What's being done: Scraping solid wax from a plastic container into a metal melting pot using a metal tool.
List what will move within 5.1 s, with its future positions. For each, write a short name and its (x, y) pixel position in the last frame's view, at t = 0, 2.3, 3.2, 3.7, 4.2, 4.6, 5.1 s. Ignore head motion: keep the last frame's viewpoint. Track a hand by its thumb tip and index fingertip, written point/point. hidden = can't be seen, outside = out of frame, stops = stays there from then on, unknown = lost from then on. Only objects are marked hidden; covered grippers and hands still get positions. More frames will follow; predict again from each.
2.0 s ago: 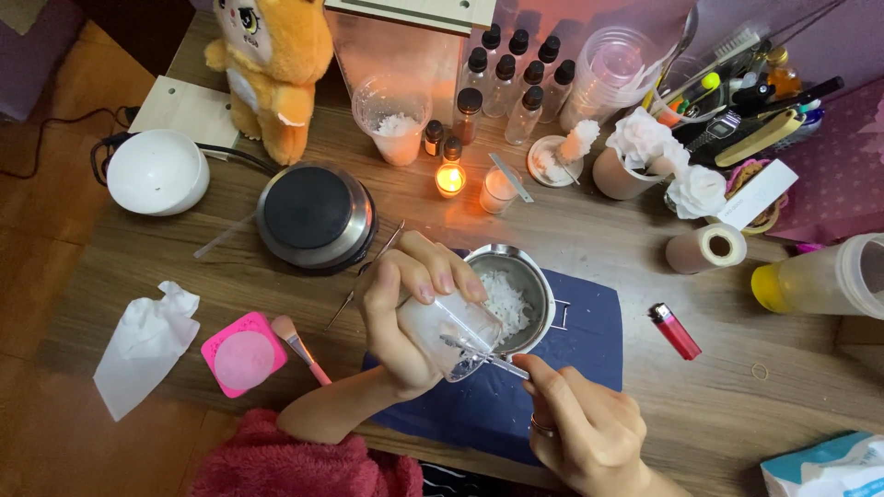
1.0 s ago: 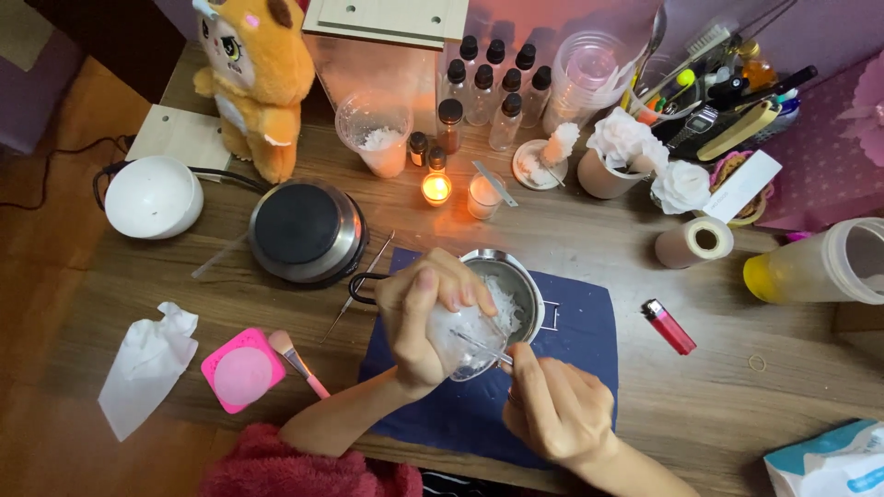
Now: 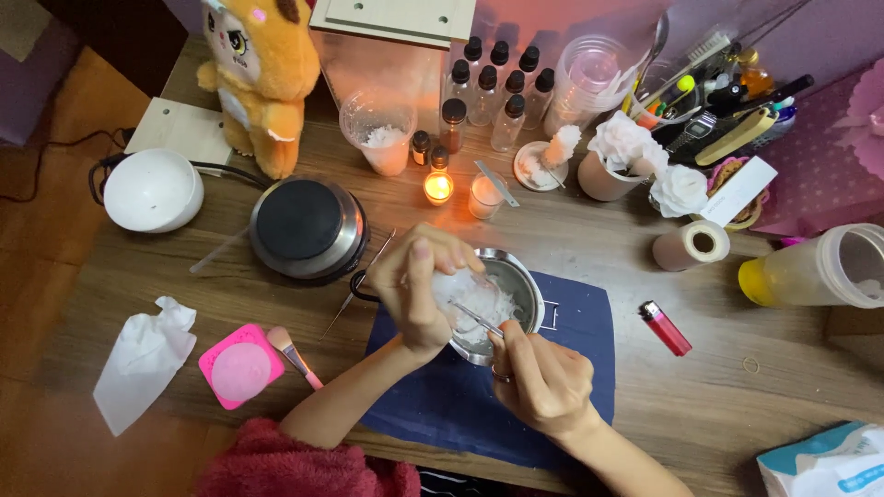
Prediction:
small clear container of white wax: (468, 301) (378, 261) (381, 264) (399, 271) (444, 311) (447, 317) (458, 333)
thin metal scraping tool: (489, 327) hidden hidden hidden (500, 345) (492, 342) (502, 355)
left hand: (421, 243)/(451, 277) (319, 206)/(346, 235) (325, 207)/(351, 238) (355, 215)/(381, 241) (398, 254)/(435, 283) (406, 261)/(446, 291) (422, 279)/(460, 308)

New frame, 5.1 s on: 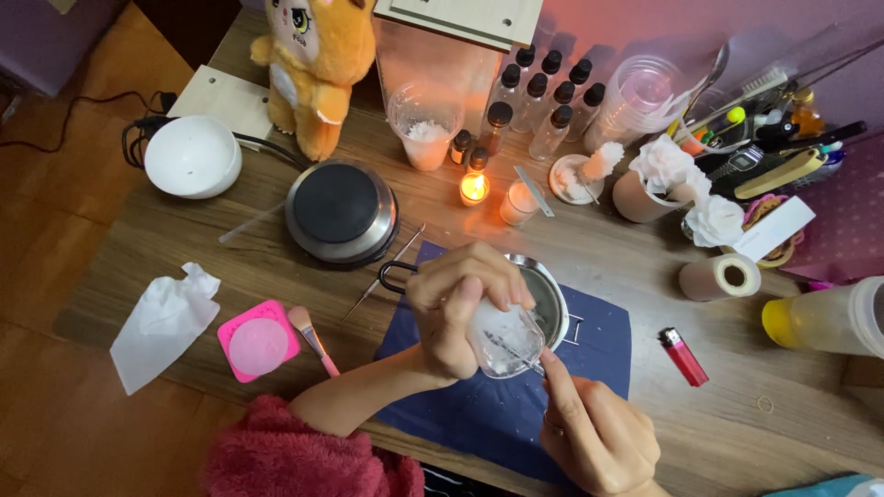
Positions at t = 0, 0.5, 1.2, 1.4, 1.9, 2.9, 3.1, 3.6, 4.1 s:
small clear container of white wax: (503, 335) (523, 348) (499, 318) (495, 316) (500, 319) (492, 312) (494, 311) (495, 304) (476, 294)
thin metal scraping tool: (530, 363) (531, 374) (526, 354) (522, 355) (520, 357) (510, 349) (510, 349) (514, 338) (512, 339)
left hand: (475, 276)/(504, 310) (503, 297)/(524, 321) (480, 259)/(530, 313) (490, 257)/(516, 315) (519, 265)/(529, 324) (493, 256)/(518, 306) (490, 257)/(516, 307) (484, 246)/(511, 290) (454, 235)/(491, 282)
right hand: (578, 374)/(546, 356) (569, 407)/(548, 364) (534, 365)/(527, 357) (534, 366)/(527, 344) (537, 366)/(529, 347) (524, 361)/(521, 338) (525, 359)/(522, 340) (535, 351)/(521, 329) (533, 355)/(521, 331)

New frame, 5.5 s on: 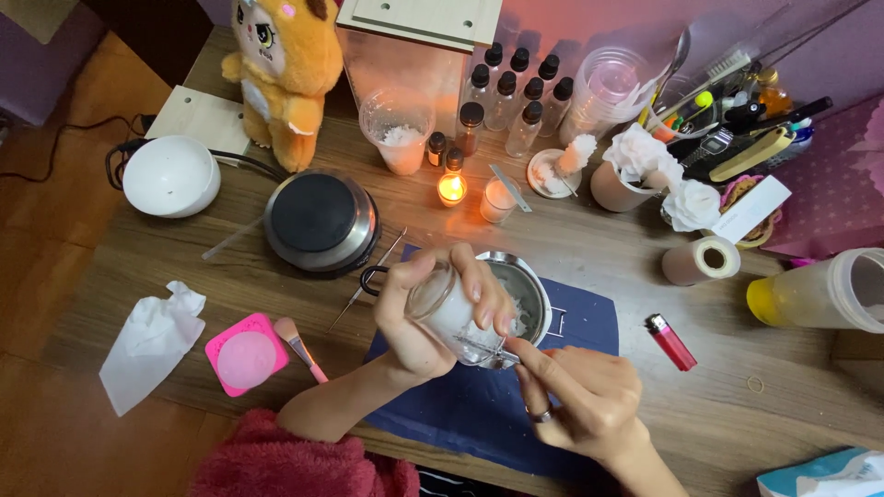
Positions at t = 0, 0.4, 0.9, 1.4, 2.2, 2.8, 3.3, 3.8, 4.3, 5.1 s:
small clear container of white wax: (453, 313) (459, 315) (463, 314) (469, 310) (454, 308) (404, 273) (500, 292) (500, 288) (502, 293) (504, 295)
thin metal scraping tool: (500, 353) (504, 355) (501, 353) (499, 350) (474, 347) (498, 341) (572, 307) (577, 299) (581, 305) (607, 310)
left hand: (428, 262)/(466, 303) (436, 262)/(475, 303) (442, 270)/(483, 304) (442, 271)/(481, 293) (423, 277)/(461, 287) (364, 234)/(407, 243) (532, 268)/(550, 272) (548, 281)/(548, 282) (548, 289)/(548, 290) (552, 296)/(554, 297)
right hand: (532, 362)/(511, 338) (537, 365)/(514, 344) (533, 373)/(515, 339) (510, 375)/(509, 337) (473, 362)/(470, 345) (516, 362)/(501, 333) (605, 311)/(588, 298) (611, 308)/(595, 294) (618, 311)/(599, 299) (634, 319)/(626, 304)

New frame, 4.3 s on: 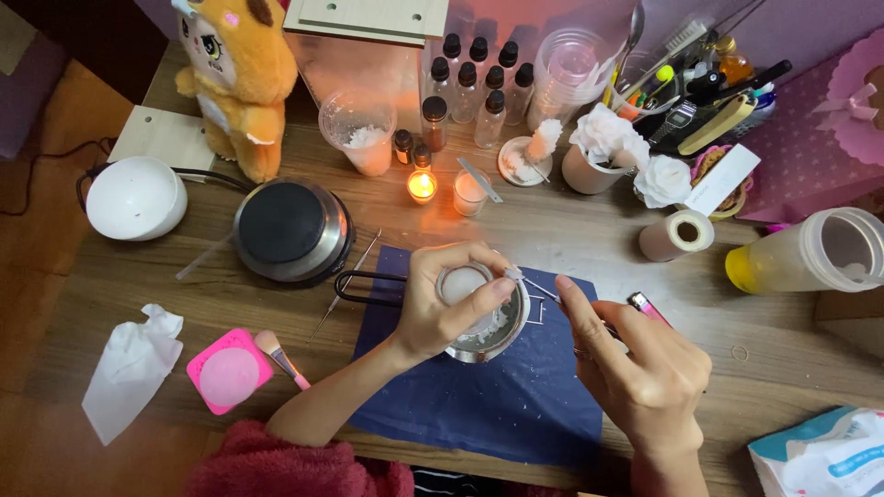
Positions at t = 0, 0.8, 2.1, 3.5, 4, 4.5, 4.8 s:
small clear container of white wax: (466, 289) (467, 291) (427, 311) (436, 307) (437, 307) (382, 285) (449, 289)
thin metal scraping tool: (547, 293) (573, 295) (470, 343) (451, 339) (452, 338) (481, 333) (536, 298)
left hand: (510, 280)/(512, 281) (514, 287)/(517, 288) (400, 257)/(422, 283) (410, 279)/(432, 286) (406, 273)/(433, 282) (349, 254)/(372, 260) (491, 278)/(505, 265)
right hand: (584, 295)/(563, 285) (600, 302)/(590, 287) (485, 352)/(469, 334) (461, 349)/(449, 332) (452, 356)/(443, 354) (486, 344)/(480, 329) (555, 298)/(545, 286)

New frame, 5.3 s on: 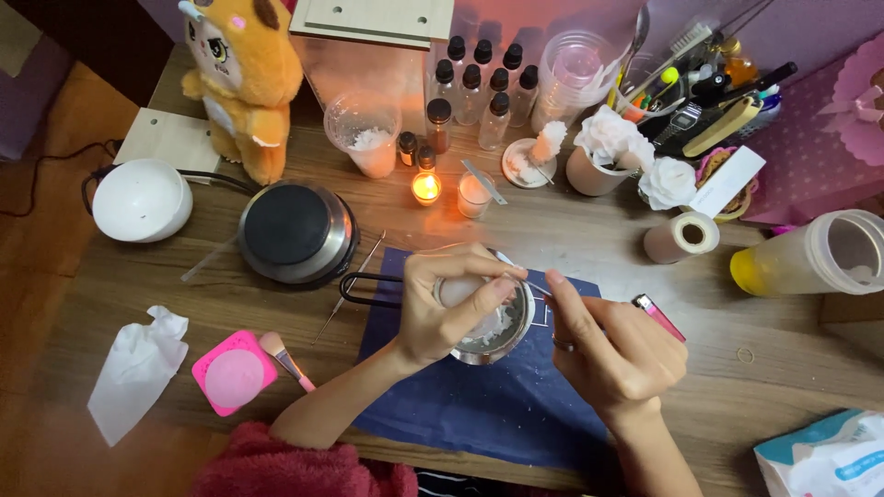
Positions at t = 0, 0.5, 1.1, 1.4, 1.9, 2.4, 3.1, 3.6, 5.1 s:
small clear container of white wax: (467, 295) (477, 306) (486, 306) (458, 287) (456, 307) (442, 306) (448, 297) (450, 295) (448, 266)
thin metal scraping tool: (537, 289) (698, 307) (562, 364) (545, 356) (492, 349) (483, 347) (504, 346) (501, 350) (539, 340)
left hand: (511, 282)/(520, 279) (518, 297)/(517, 305) (508, 304)/(502, 308) (480, 253)/(472, 273) (446, 242)/(447, 256) (429, 241)/(430, 256) (415, 228)/(423, 260) (436, 232)/(436, 246) (404, 215)/(464, 226)
right hand: (574, 288)/(554, 278) (709, 316)/(711, 290) (616, 355)/(577, 336) (582, 357)/(560, 332) (514, 369)/(500, 337) (504, 362)/(491, 334) (533, 368)/(512, 334) (536, 381)/(514, 344) (566, 371)/(560, 343)

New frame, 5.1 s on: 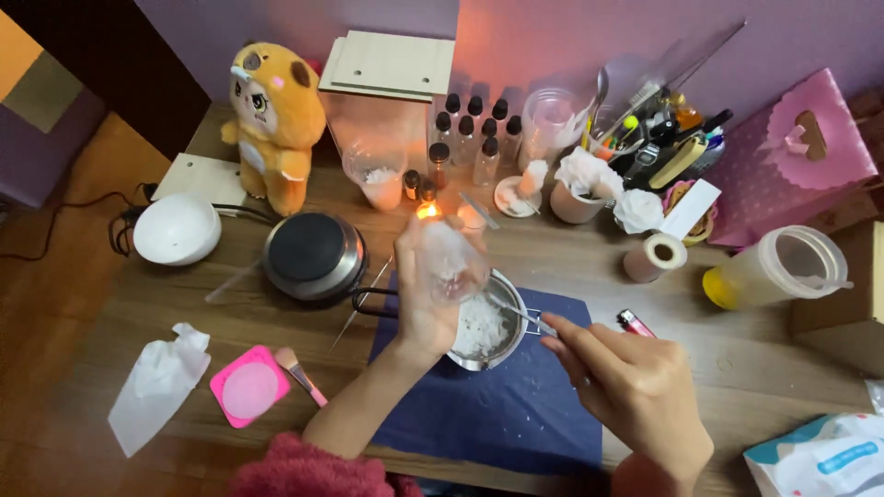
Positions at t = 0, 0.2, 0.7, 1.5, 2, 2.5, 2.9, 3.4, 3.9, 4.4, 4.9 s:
small clear container of white wax: (450, 261) (465, 256) (464, 287) (453, 325) (468, 311) (472, 291) (466, 281) (441, 270) (433, 268) (409, 246) (475, 275)
thin metal scraping tool: (528, 318) (531, 303) (504, 316) (498, 359) (501, 346) (501, 326) (494, 317) (463, 300) (446, 299) (520, 276) (537, 286)
left hand: (414, 219)/(462, 228) (426, 221)/(466, 221) (441, 254)/(475, 253) (456, 364)/(462, 297) (487, 339)/(478, 288) (492, 316)/(476, 267) (484, 295)/(458, 260) (440, 263)/(432, 247) (417, 259)/(423, 246) (387, 228)/(405, 223) (509, 264)/(506, 257)
right hand: (551, 342)/(545, 318) (552, 324)/(543, 298) (527, 340)/(514, 315) (544, 368)/(512, 341) (542, 364)/(518, 332) (539, 346)/(510, 318) (520, 323)/(501, 311) (473, 310)/(460, 297) (459, 314)/(450, 295) (546, 304)/(517, 277) (562, 288)/(551, 273)

